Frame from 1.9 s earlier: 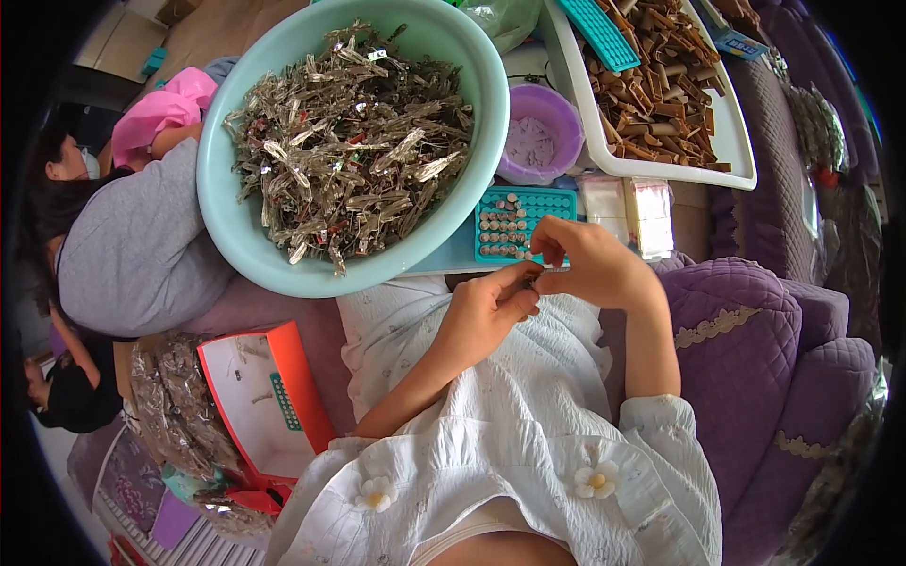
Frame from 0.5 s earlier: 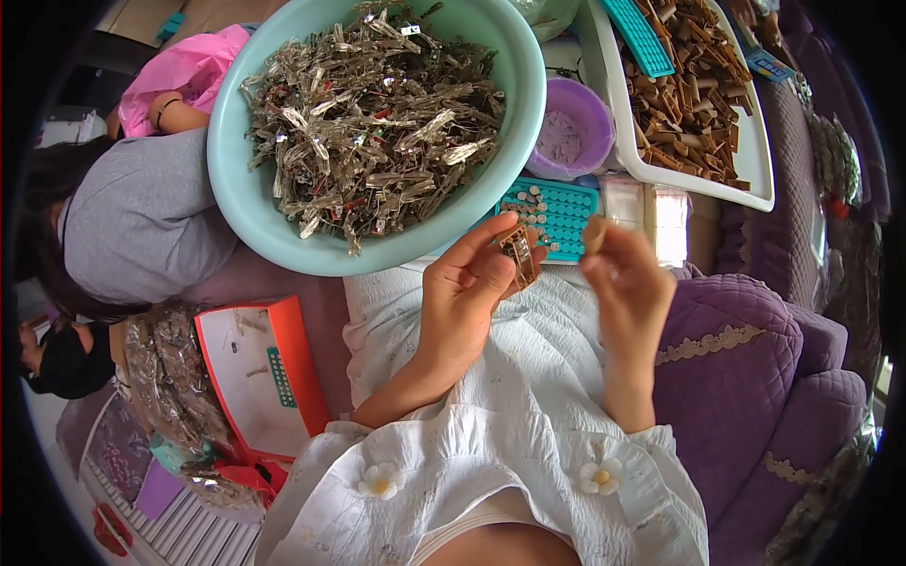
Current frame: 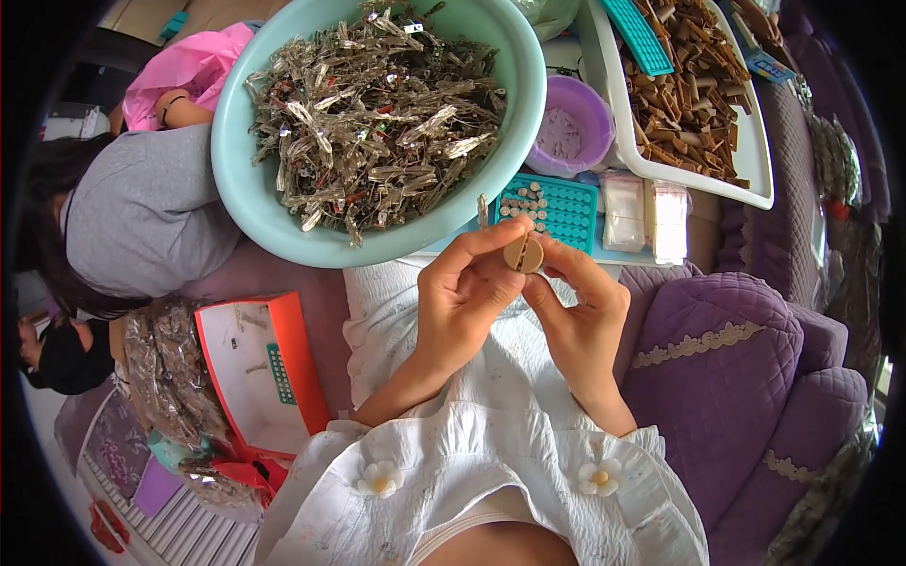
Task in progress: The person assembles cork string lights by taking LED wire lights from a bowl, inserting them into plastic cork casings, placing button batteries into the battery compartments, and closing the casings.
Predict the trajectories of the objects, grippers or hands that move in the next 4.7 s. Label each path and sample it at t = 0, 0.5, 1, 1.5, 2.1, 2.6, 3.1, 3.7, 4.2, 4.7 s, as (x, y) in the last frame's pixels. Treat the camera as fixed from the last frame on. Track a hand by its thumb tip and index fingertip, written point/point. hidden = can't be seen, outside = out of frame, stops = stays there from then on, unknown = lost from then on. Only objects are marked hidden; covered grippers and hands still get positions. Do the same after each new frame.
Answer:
brown cork casing base half: (515, 255) (501, 265) (476, 248) (437, 239) (418, 251) (422, 250) (455, 244) (509, 255) (522, 249) (524, 239)
brown cork casing cover half: (532, 255) (501, 252) (485, 245) (446, 235) (426, 246) (430, 247) (457, 237) (515, 248) (528, 245) (528, 234)
bundled LED wire light: (483, 212) (487, 231) (491, 249) (494, 266) (487, 273) (492, 273) hidden hidden hidden hidden
small white pull tab: hidden hidden hidden hidden hidden (577, 99) (593, 107) (533, 225) (544, 222) hidden
left hand: (518, 274)/(514, 223) (509, 271)/(517, 234) (440, 230)/(486, 210) (394, 206)/(452, 223) (384, 211)/(443, 245) (391, 211)/(443, 244) (420, 222)/(474, 207) (488, 233)/(528, 208) (503, 223)/(539, 205) (517, 220)/(540, 197)
right hand: (520, 279)/(537, 240) (503, 285)/(512, 260) (471, 276)/(495, 263) (569, 131)/(565, 127) (567, 104)/(559, 104) (593, 100)/(578, 84) (608, 103)/(598, 90) (555, 228)/(566, 215) (563, 223)/(560, 192) (554, 219)/(554, 197)

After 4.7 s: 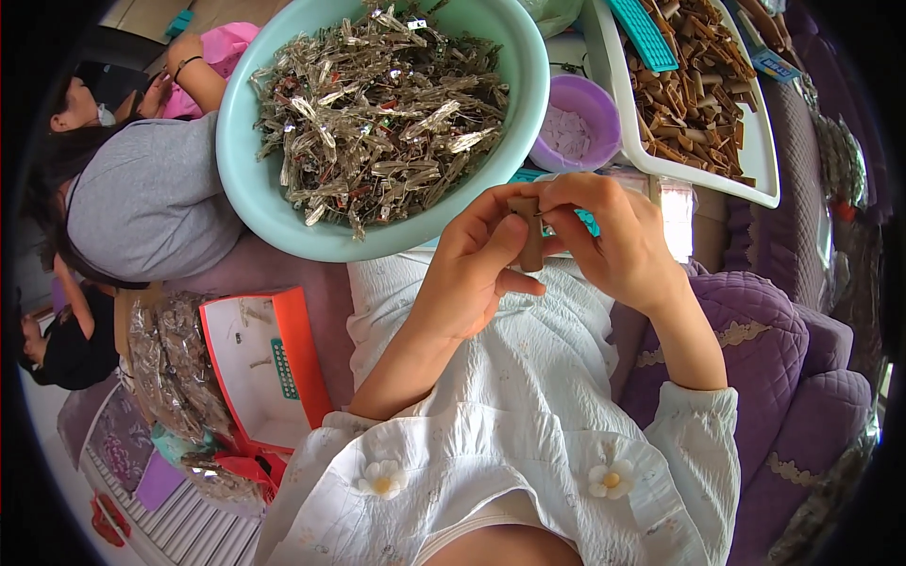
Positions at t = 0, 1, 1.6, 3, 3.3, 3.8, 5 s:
brown cork casing base half: (525, 235) (470, 200) (603, 276) hidden hidden hidden hidden
brown cork casing cover half: (529, 229) (476, 196) (604, 267) hidden hidden hidden hidden
brown cork casing base half: hidden hidden hidden hidden hidden (750, 99) (730, 231)
left hand: (518, 216)/(542, 193) (432, 170)/(482, 155) (554, 325)/(546, 233) (370, 184)/(408, 158) (385, 156)/(397, 136) (407, 41)/(412, 38) (349, 25)/(350, 31)
right hand: (555, 215)/(555, 192) (590, 141)/(574, 130) (597, 295)/(579, 236) outside (727, 104)/(727, 91) (754, 94)/(759, 88) (721, 231)/(732, 216)

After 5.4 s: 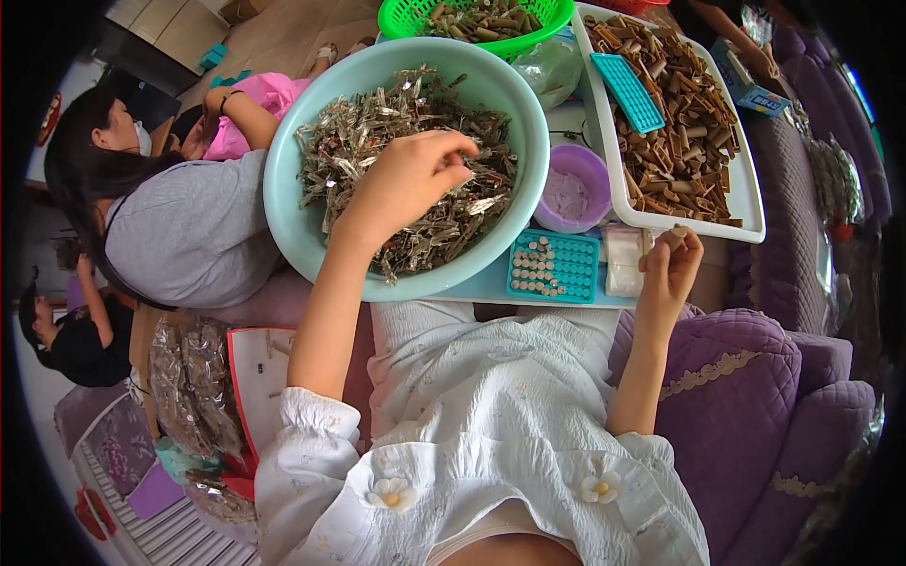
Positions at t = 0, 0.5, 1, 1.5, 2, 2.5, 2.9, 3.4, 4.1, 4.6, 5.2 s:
brown cork casing base half: (670, 241) (650, 235) (557, 167) (523, 218) (502, 233) (485, 235) (488, 231) (499, 240) (537, 261) (524, 306) (505, 305)
bundled LED wire light: hidden (435, 174) (509, 270) (510, 228) (502, 237) (486, 236) (489, 232) (499, 240) (537, 261) (524, 306) (505, 305)
left hand: (464, 172)/(468, 151) (452, 99)/(454, 85) (509, 205)/(506, 172) (512, 233)/(500, 219) (511, 249)/(515, 213) (488, 239)/(486, 213) (486, 227)/(487, 206) (489, 237)/(496, 210) (542, 266)/(540, 233) (520, 298)/(528, 277) (503, 300)/(508, 279)
right hand: (662, 242)/(675, 227) (650, 243)/(641, 225) (571, 180)/(559, 158) (535, 225)/(528, 204) (517, 238)/(496, 231) (512, 258)/(518, 240) (517, 256)/(522, 235) (527, 270)/(527, 237) (579, 261)/(583, 243) (566, 293)/(563, 277) (560, 288)/(560, 270)

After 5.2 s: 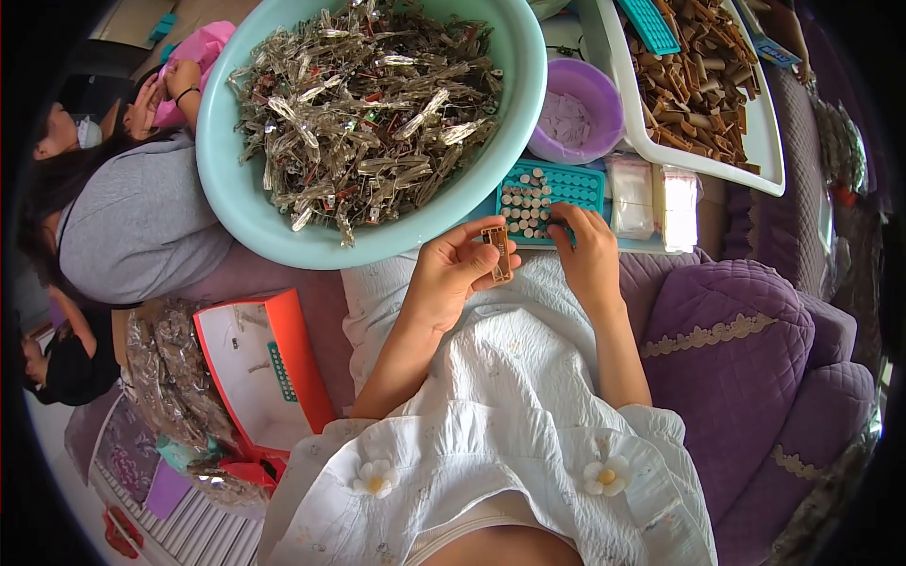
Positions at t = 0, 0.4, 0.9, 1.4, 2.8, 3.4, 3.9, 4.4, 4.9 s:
brown cork casing base half: (497, 253) (505, 260) (494, 257) (498, 255) (519, 252) (557, 275) (506, 219) (501, 182) (494, 205)
bundled LED wire light: (497, 253) (505, 260) (494, 257) (498, 255) hidden hidden (506, 219) (505, 188) (498, 208)
brown cork casing cover half: hidden hidden hidden hidden hidden hidden (697, 81) (702, 132) (604, 217)
silver button battery: (546, 221) (517, 251) (494, 250) hidden hidden hidden (504, 208) (501, 176) (498, 206)
left hand: (494, 249)/(499, 220) (502, 254)/(506, 226) (492, 249)/(504, 232) (499, 249)/(506, 228) (519, 258)/(527, 235) (554, 280)/(568, 260) (497, 212)/(506, 172) (473, 174)/(480, 130) (495, 228)/(472, 157)
right hand: (560, 228)/(560, 208) (535, 247)/(542, 230) (565, 182)/(565, 166) (547, 201)/(557, 180) (535, 251)/(543, 243) (615, 237)/(605, 185) (691, 84)/(697, 77) (717, 150)/(715, 135) (601, 234)/(603, 204)

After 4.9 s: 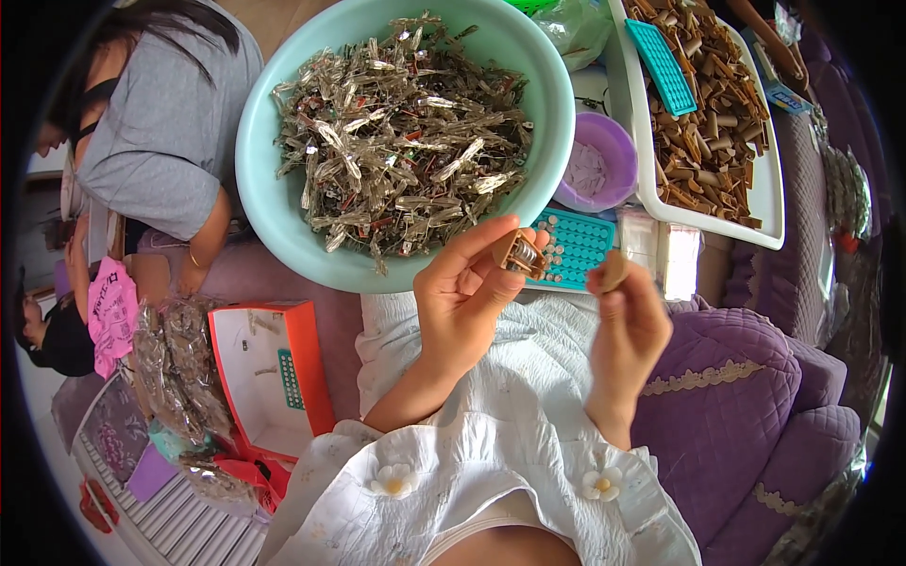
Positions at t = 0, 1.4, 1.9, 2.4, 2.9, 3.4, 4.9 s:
brown cork casing base half: (521, 256) (438, 259) (437, 273) (445, 271) (457, 267) (492, 257) (516, 282)
bundled LED wire light: (524, 259) hidden (495, 263) (500, 261) hidden hidden hidden
brown cork casing cover half: (612, 270) (448, 251) (448, 268) (455, 266) (467, 263) (496, 251) (522, 278)
small white pull tab: hidden hidden hidden hidden hidden (589, 171) (530, 254)
left hand: (520, 276)/(506, 212) (405, 265)/(465, 225) (399, 233)/(462, 279) (398, 229)/(471, 268) (408, 228)/(484, 265) (467, 246)/(496, 213) (492, 253)/(529, 245)
right hand: (608, 285)/(612, 258) (592, 195)/(591, 188) (588, 167)/(580, 166) (596, 137)/(588, 131) (612, 142)/(606, 142) (607, 178)/(599, 165) (548, 251)/(547, 241)

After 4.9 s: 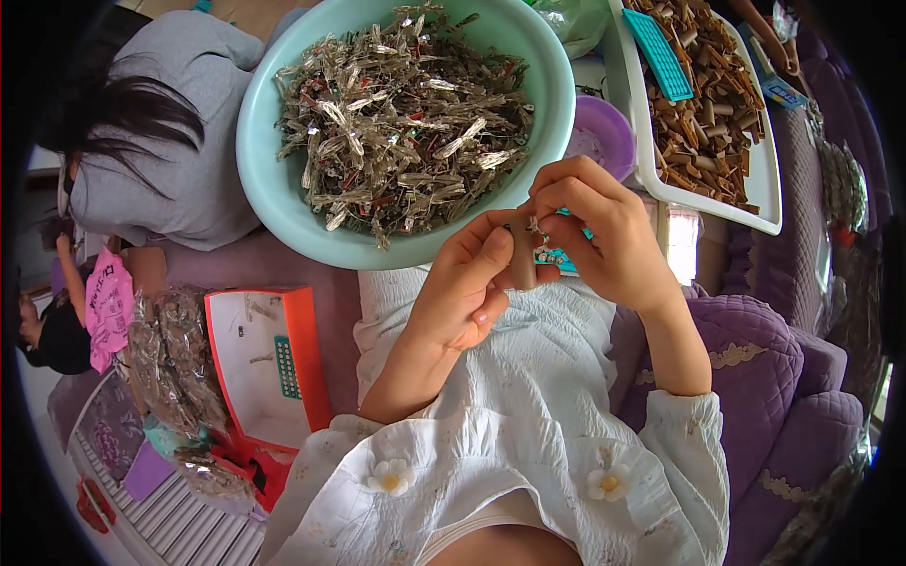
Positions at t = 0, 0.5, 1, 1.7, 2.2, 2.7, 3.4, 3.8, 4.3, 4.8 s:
brown cork casing base half: hidden hidden hidden hidden hidden (702, 118) (550, 176) (554, 191) (530, 199) (520, 209)
bundled LED wire light: hidden hidden hidden hidden (483, 33) (522, 146) (541, 190) (546, 198) (544, 279) (520, 209)
left hand: (495, 225)/(531, 220) (509, 227)/(541, 227) (521, 228)/(545, 232) (427, 38)/(415, 24) outside (454, 91)/(447, 81) (540, 196)/(511, 175) (548, 205)/(526, 169) (544, 219)/(550, 186) (526, 220)/(523, 183)
right hand: (551, 222)/(550, 212) (557, 233)/(555, 217) (562, 236)/(561, 221) outside (708, 138)/(710, 122) (716, 118)/(714, 114) (564, 192)/(558, 172) (563, 207)/(559, 190) (547, 210)/(530, 204) (537, 230)/(533, 208)

